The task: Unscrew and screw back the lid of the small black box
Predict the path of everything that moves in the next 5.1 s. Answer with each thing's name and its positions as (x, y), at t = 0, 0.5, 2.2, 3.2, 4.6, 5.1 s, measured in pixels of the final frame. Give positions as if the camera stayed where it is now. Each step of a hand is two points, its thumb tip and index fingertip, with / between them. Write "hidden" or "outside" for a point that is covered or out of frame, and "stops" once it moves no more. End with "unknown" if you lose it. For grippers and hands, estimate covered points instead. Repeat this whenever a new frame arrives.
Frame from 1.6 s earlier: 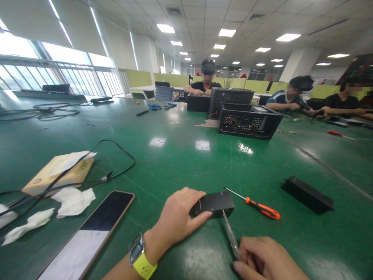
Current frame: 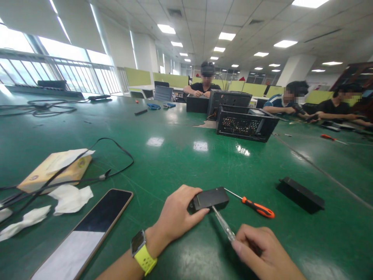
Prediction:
small black box: (210, 200) (209, 200) (266, 167) stops
small black box: (301, 194) (301, 194) hidden (212, 197) stops
orange and black screwdriver: (255, 206) (255, 206) (255, 206) (255, 206) (248, 170) (248, 171)
clear-handled tester screwdriver: (226, 229) (237, 250) (227, 244) stops
left hand: (205, 210)/(204, 193) (206, 210)/(204, 194) (193, 196)/(197, 191) (201, 206)/(201, 191) (203, 208)/(203, 196) (203, 209)/(202, 196)
right hand: (230, 243)/(240, 260) (262, 270)/(266, 274) unknown

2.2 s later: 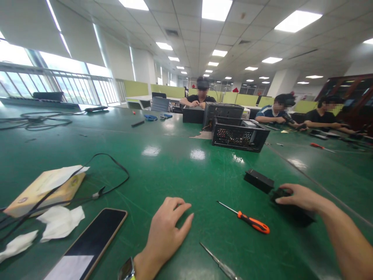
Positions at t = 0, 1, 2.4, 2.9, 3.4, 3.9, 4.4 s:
orange and black screwdriver: (248, 220) (248, 220) (240, 187) (240, 188) (240, 189) (240, 190) (243, 194)
left hand: (189, 214)/(193, 208) (197, 224)/(197, 208) (199, 226)/(199, 213) stops

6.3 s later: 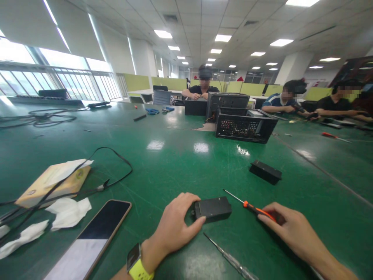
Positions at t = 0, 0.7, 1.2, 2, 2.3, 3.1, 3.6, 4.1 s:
clear-handled tester screwdriver: (231, 260) (267, 222) (260, 221) (258, 215) (258, 210) (253, 220) (236, 220) (263, 237)
left hand: (202, 217)/(201, 203) (199, 217)/(200, 204) (199, 219)/(201, 206) (198, 220)/(201, 207) (199, 220)/(201, 207) (198, 221)/(201, 207) (197, 222)/(197, 200) (205, 226)/(194, 207)
right hand: (260, 213)/(263, 212) (272, 228)/(277, 236) (266, 227)/(269, 234) (266, 218)/(258, 218) (266, 211)/(260, 215) (255, 226)/(247, 223) (241, 228)/(237, 227) (272, 242)/(273, 244)

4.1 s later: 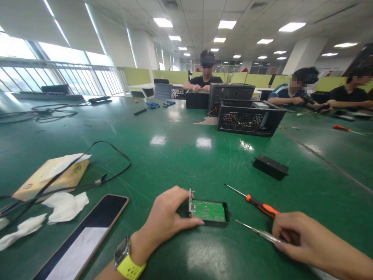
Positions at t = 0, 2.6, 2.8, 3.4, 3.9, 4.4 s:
small black box: (271, 167) (271, 167) (271, 167) (211, 209) (210, 213) (210, 214)
small black box: (209, 212) (342, 211) (349, 216) stops
orange and black screwdriver: (259, 205) (259, 205) (259, 205) (259, 205) (261, 191) (250, 186)
clear-handled tester screwdriver: (266, 236) (274, 269) stops
left hand: (203, 223)/(193, 203) (188, 196)/(189, 187) (189, 197)/(190, 187) (205, 226)/(205, 196) (205, 219)/(206, 204) (205, 221)/(207, 205)
right hand: (276, 242)/(277, 243) (321, 191)/(339, 190) (290, 171)/(294, 161) (219, 225)/(217, 193) (262, 188)/(261, 197) (251, 188)/(248, 190)

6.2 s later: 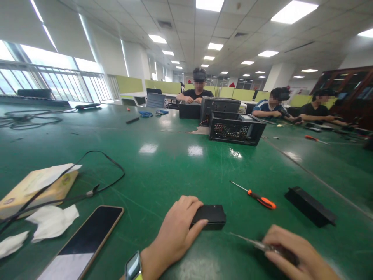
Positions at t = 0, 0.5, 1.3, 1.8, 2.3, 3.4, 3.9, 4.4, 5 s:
small black box: (208, 216) (206, 216) (207, 218) (206, 216) (199, 214) (276, 160) (296, 181) (298, 184) (298, 184)
small black box: (310, 206) (310, 206) (310, 206) (310, 206) (310, 206) (310, 206) (310, 206) (301, 197) (189, 192)
orange and black screwdriver: (258, 198) (258, 198) (258, 198) (258, 198) (258, 198) (258, 198) (258, 198) (258, 198) (234, 151)
clear-handled tester screwdriver: (261, 246) (249, 223) (245, 216) (250, 224) (255, 225) stops
left hand: (206, 220)/(206, 208) (205, 220)/(205, 207) (206, 229)/(205, 207) (193, 214)/(198, 202) (179, 214)/(184, 201) (184, 209)/(185, 195) (191, 212)/(190, 200) (191, 216)/(194, 203) (184, 207)/(191, 190)
right hand: (262, 245)/(261, 250) (252, 226)/(250, 233) (242, 219)/(239, 222) (255, 229)/(258, 236) (207, 206)/(201, 198) (273, 163)/(276, 167) (294, 178)/(301, 183) (298, 206)/(296, 195) (234, 157)/(234, 153)

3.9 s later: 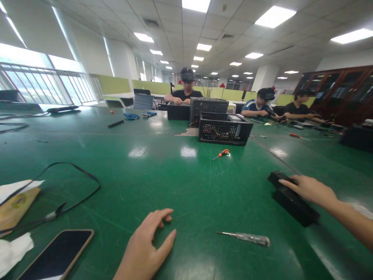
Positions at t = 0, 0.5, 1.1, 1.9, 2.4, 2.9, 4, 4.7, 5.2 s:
small black box: (295, 206) (289, 203) (169, 211) (177, 220) (176, 226) (175, 228) stops
orange and black screwdriver: (222, 154) (222, 154) (219, 154) (222, 187) (177, 190) (196, 190) (205, 194) (200, 205) (234, 222)
left hand: (173, 229)/(173, 213) (174, 233)/(178, 218) (167, 223)/(175, 202) (176, 234)/(184, 211) (178, 236)/(184, 213) (178, 237)/(184, 214) (178, 237)/(184, 214) (179, 238)/(185, 215) (179, 234)/(183, 216)
right hand: (281, 178)/(288, 183) (286, 208)/(284, 196) (223, 160)/(224, 155) (229, 171)/(223, 173) (209, 184)/(203, 185) (203, 186)/(199, 181) (197, 196)/(203, 194) (191, 211)/(195, 210) (233, 212)/(223, 209)

